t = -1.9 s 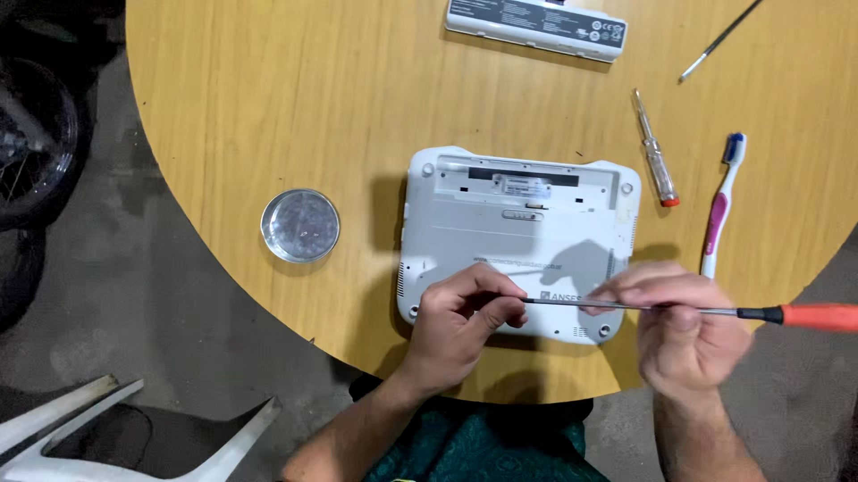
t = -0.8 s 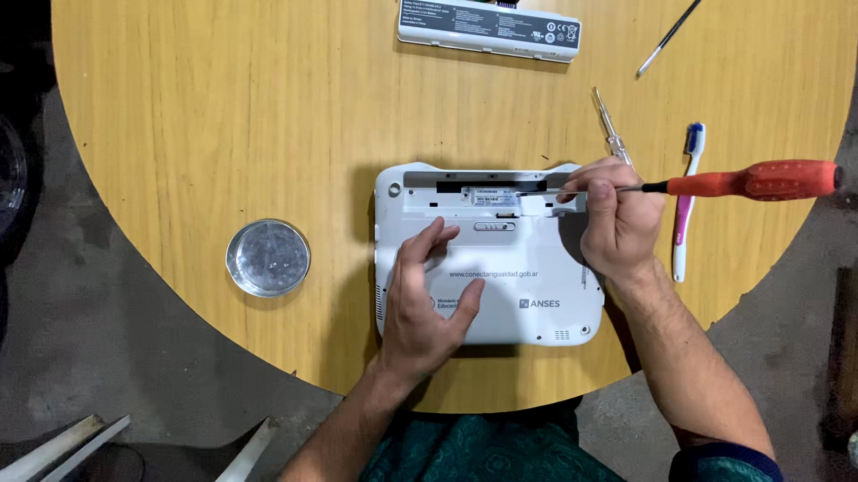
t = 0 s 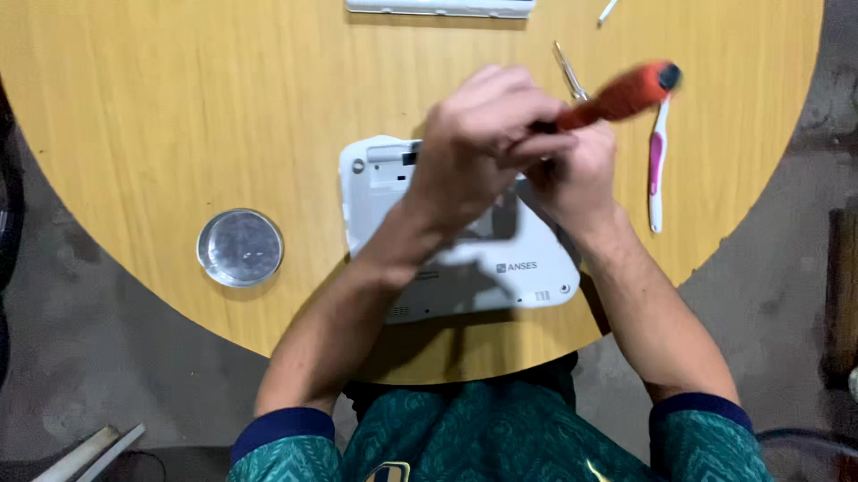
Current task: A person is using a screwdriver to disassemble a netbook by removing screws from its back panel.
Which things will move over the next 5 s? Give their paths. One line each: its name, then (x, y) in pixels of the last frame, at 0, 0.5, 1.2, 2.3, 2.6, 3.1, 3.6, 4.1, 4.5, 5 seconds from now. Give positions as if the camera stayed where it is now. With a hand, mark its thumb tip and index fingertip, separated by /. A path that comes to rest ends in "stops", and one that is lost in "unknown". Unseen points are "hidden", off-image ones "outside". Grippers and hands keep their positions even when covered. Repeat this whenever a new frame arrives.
red-handled screwdriver: (579, 116) (565, 115) (569, 130) (567, 129) (572, 133) (580, 125) (601, 103) (605, 97) stops
left hand: (569, 149)/(561, 123) (545, 149)/(548, 117) (544, 148)/(544, 140) (529, 143)/(550, 142) (564, 175)/(591, 119) (549, 126)/(601, 118) (569, 119)/(602, 111) (573, 108)/(602, 117) (587, 121)/(606, 112) (582, 126)/(608, 120)
right hand: (533, 133)/(532, 160) (495, 138)/(508, 125) (646, 103)/(684, 84) (641, 127)/(664, 99) (598, 109)/(690, 100) (564, 145)/(625, 103) (570, 116)/(639, 91) (567, 119)/(651, 67) (587, 103)/(674, 70) (586, 102)/(665, 73)

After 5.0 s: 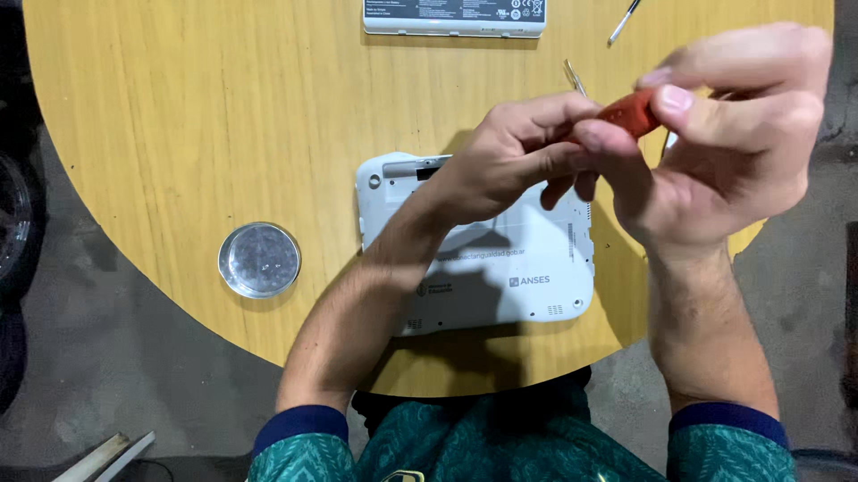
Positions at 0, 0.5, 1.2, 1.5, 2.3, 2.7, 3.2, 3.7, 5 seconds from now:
red-handled screwdriver: (611, 120) (593, 125) (358, 273) (331, 233) (343, 215) (426, 214) (576, 208) (640, 208) (705, 255)
tiny black screw: hidden hidden hidden (235, 274) (245, 273) (305, 292) (420, 267) (477, 257) (509, 271)
left hand: (591, 151)/(616, 144) (563, 145)/(603, 168) (302, 328)/(279, 290) (278, 293)/(198, 279) (282, 283)/(241, 273) (301, 302)/(271, 283) (410, 277)/(405, 276) (471, 264)/(466, 263) (506, 274)/(507, 268)
right hand: (594, 131)/(670, 105) (573, 148)/(637, 93) (291, 306)/(298, 312) (282, 244)/(285, 251) (297, 227)/(308, 241) (399, 213)/(393, 236) (553, 201)/(533, 224) (616, 201)/(586, 222) (659, 256)/(622, 257)

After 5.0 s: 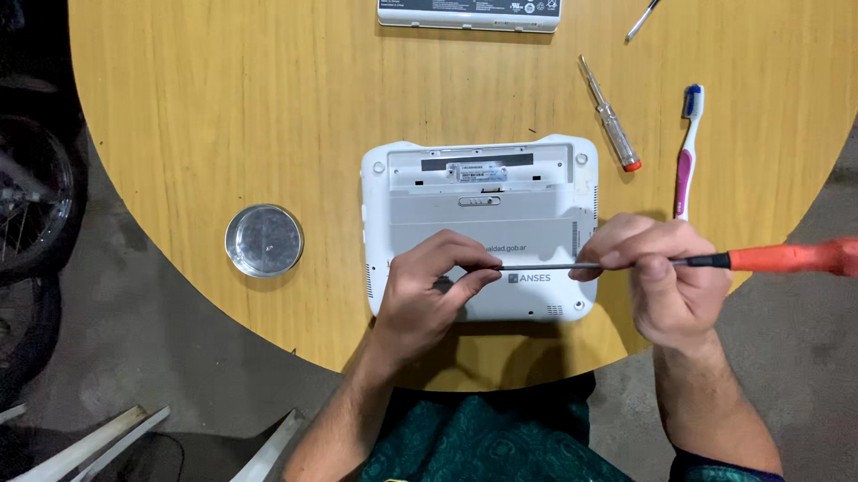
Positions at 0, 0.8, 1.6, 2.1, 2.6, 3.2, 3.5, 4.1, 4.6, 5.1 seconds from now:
red-handled screwdriver: (700, 261) (648, 139) (617, 121) (607, 101) (604, 111) (627, 101) (608, 109) (594, 128) (650, 160) (474, 307)
left hand: (496, 271)/(497, 264) (471, 258)/(460, 220) (606, 140)/(604, 111) (585, 116)/(594, 106) (572, 129)/(589, 109) (601, 158)/(606, 104) (582, 113)/(627, 106) (576, 112)/(594, 143) (598, 146)/(617, 174) (374, 354)/(381, 351)
right hand: (650, 260)/(615, 260) (595, 128)/(591, 143) (568, 123)/(591, 136) (558, 133)/(562, 144) (544, 136)/(555, 121) (600, 106)/(688, 98) (680, 89)/(665, 74) (619, 129)/(643, 138) (686, 134)/(749, 155) (450, 316)/(476, 271)

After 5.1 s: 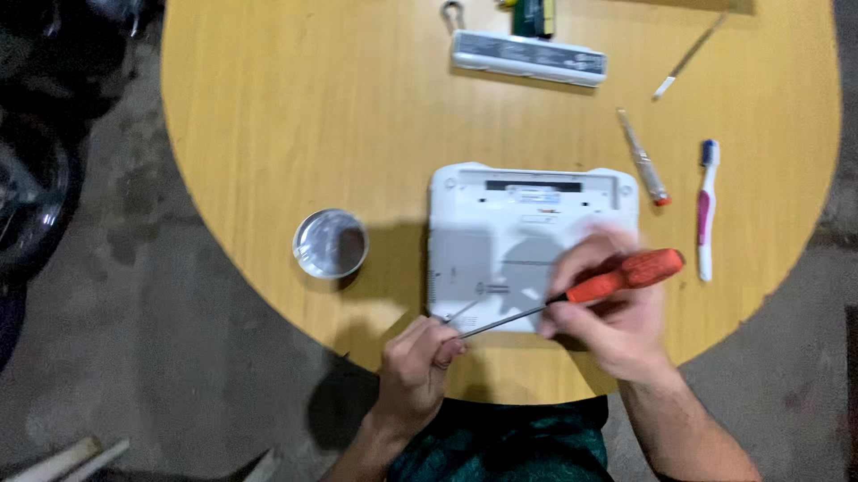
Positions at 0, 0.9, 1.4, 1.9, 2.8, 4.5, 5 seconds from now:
red-handled screwdriver: (568, 296) (408, 212) (403, 215) (439, 171) (610, 198) (713, 228) (662, 155)
tiny black screw: hidden hidden hidden (326, 248) (455, 249) (519, 243) (539, 180)
left hand: (459, 344)/(456, 347) (348, 268)/(278, 237) (339, 265)/(291, 238) (337, 265)/(297, 247) (451, 249)/(450, 243) (536, 281)/(503, 223) unknown
right hand: (546, 304)/(570, 265) (347, 226)/(352, 244) (343, 229)/(350, 248) (398, 184)/(386, 208) (571, 199)/(537, 222) (657, 221)/(610, 234) (604, 153)/(586, 171)

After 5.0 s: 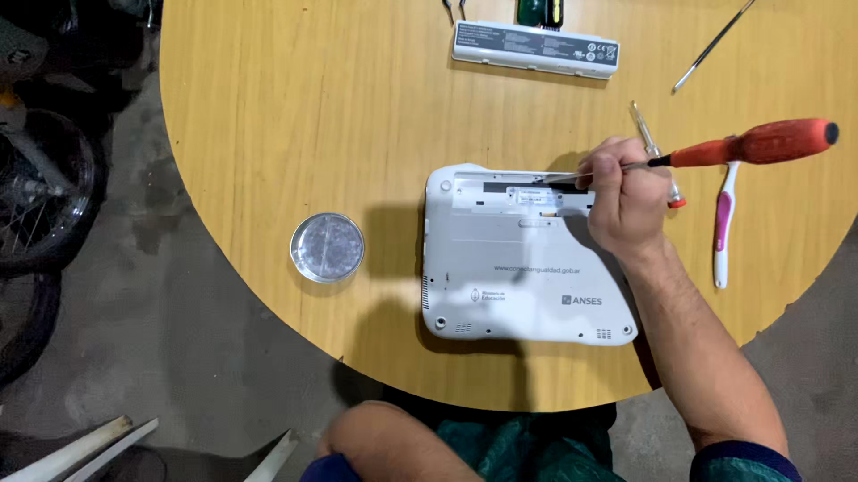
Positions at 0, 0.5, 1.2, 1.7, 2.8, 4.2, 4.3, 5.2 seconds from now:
red-handled screwdriver: (670, 159) (650, 161) (624, 130) (598, 145) (631, 140) (679, 289) (584, 313) (393, 230)
right hand: (605, 156)/(587, 174) (589, 157)/(577, 173) (556, 173)/(569, 163) (552, 159)/(564, 162) (653, 144)/(677, 139) (833, 331)/outside (628, 305)/(717, 299) (357, 234)/(356, 241)

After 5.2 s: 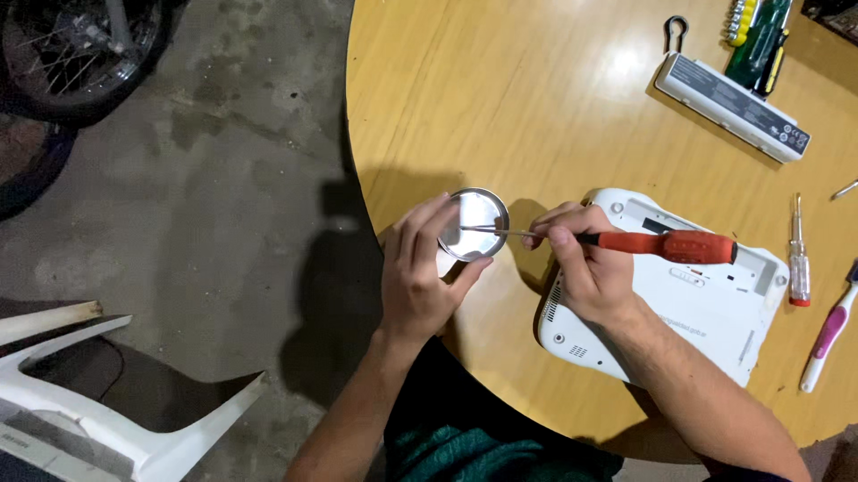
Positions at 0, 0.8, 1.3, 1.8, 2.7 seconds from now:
red-handled screwdriver: (595, 240) (728, 267) outside outside outside
tiny black screw: (463, 228) (521, 265) (673, 311) (687, 316) (708, 327)
left hand: (493, 258)/(456, 207) (525, 275)/(503, 243) (665, 314)/(665, 304) (681, 318)/(686, 310) (704, 326)/(707, 323)
right hand: (552, 230)/(539, 234) (701, 259)/(658, 266) outside/(828, 343) outside/(830, 347) (832, 354)/(759, 342)

